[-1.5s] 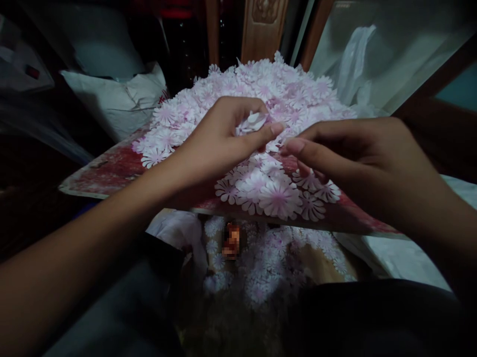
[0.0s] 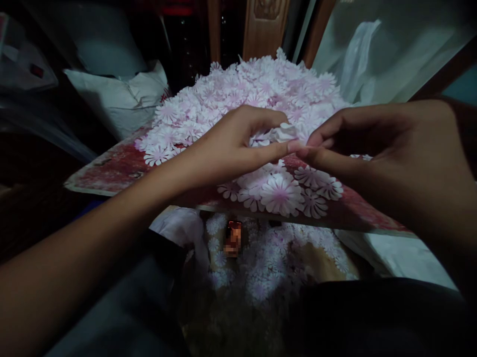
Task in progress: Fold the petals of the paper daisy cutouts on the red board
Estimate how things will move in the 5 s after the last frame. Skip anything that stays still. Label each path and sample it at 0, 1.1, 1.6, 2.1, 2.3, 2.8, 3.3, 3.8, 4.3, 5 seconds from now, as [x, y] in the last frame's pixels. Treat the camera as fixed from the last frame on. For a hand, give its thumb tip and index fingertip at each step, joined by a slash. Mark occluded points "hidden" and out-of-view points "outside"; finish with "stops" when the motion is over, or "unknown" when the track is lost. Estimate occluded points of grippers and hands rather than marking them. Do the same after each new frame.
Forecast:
bunch of white and pink paper daisies: [271, 136] [255, 133] [259, 128] [260, 127] [260, 127] [270, 140] [265, 140] [260, 138] [256, 135] [255, 131]
white and pink paper daisy: [296, 137] [280, 193] stops
white and pink paper daisy: hidden hidden hidden hidden hidden hidden [290, 142] [288, 131] [297, 128] [301, 133]
left hand: [314, 148]/[283, 158] [281, 146]/[274, 143] [275, 137]/[278, 142] [273, 131]/[278, 138] [267, 137]/[280, 136] [289, 159]/[295, 138] [302, 161]/[299, 137] [304, 152]/[284, 147] [303, 143]/[278, 152] [292, 137]/[279, 149]
right hand: [304, 154]/[311, 157] [304, 218]/[333, 226] [303, 245]/[329, 252] unknown

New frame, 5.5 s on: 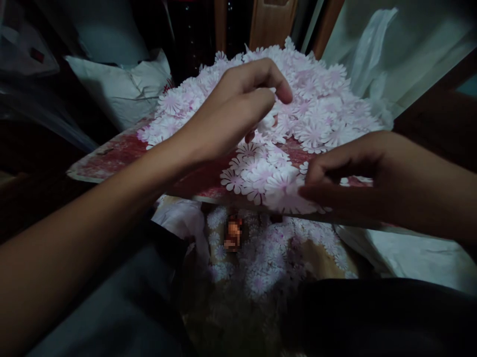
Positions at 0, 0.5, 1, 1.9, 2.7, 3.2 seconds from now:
bunch of white and pink paper daisies: [266, 119] [271, 114] [274, 120] [262, 138] [265, 120] [244, 127]
white and pink paper daisy: hidden hidden [292, 143] [275, 154] [327, 147] [271, 145]
left hand: [278, 100]/[291, 107] [266, 125]/[298, 107] [313, 131]/[323, 86] [317, 109]/[308, 129] [293, 121]/[285, 131] [249, 121]/[264, 114]
right hand: [300, 198]/[328, 211] [303, 169]/[315, 177] [306, 144]/[303, 144] [284, 141]/[290, 140] [334, 143]/[337, 147] [277, 149]/[274, 148]

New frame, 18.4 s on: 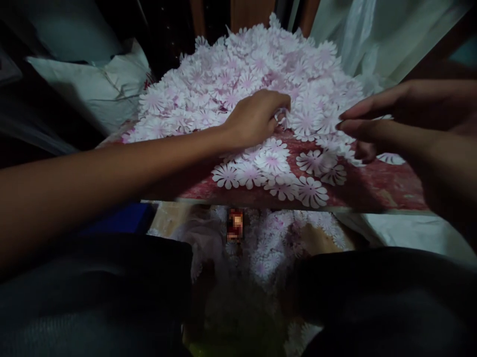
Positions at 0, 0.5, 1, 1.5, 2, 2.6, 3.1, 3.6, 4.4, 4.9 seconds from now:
bunch of white and pink paper daisies: [280, 117] [270, 117] hidden hidden hidden hidden hidden hidden hidden hidden
cluster of paper daisy cutouts: hidden hidden hidden [288, 148] [323, 130] [326, 135] [322, 146] [323, 132] [327, 105] [352, 89]
left hand: [278, 119]/[290, 120] [280, 123]/[274, 121] [286, 86]/[286, 102] [291, 108]/[286, 118] [303, 118]/[296, 120] [306, 113]/[296, 119] [295, 118]/[288, 130] [297, 124]/[295, 124] [296, 126]/[299, 118] [296, 124]/[303, 121]
right hand: [345, 125]/[341, 121] [314, 151]/[318, 148] [261, 186]/[248, 161] [279, 149]/[276, 138] [302, 118]/[307, 114] [298, 127]/[309, 116] [309, 143]/[322, 110] [306, 146]/[311, 137] [311, 123]/[323, 101] [337, 110]/[344, 93]

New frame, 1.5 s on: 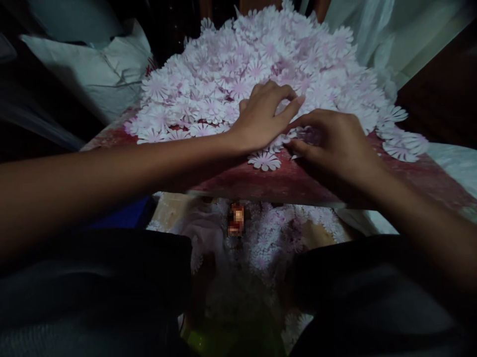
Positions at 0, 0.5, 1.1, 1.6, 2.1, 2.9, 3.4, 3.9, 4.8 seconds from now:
cluster of paper daisy cutouts: [298, 141] [339, 122] [342, 127] [335, 140] [338, 124] [347, 93] [378, 74] [421, 66] [343, 102]
left hand: [306, 97]/[299, 109] [320, 107]/[310, 110] [321, 103]/[311, 109] [308, 109]/[300, 121] [309, 116]/[307, 115] [309, 117]/[312, 108] [310, 114]/[318, 111] [310, 110]/[313, 115] [316, 108]/[313, 117]
right hand: [289, 142]/[286, 130] [317, 108]/[322, 104] [312, 118]/[323, 107] [321, 135]/[337, 100] [317, 139]/[323, 130] [328, 113]/[342, 88] [358, 99]/[369, 79] [400, 78]/[408, 64] [326, 113]/[337, 102]

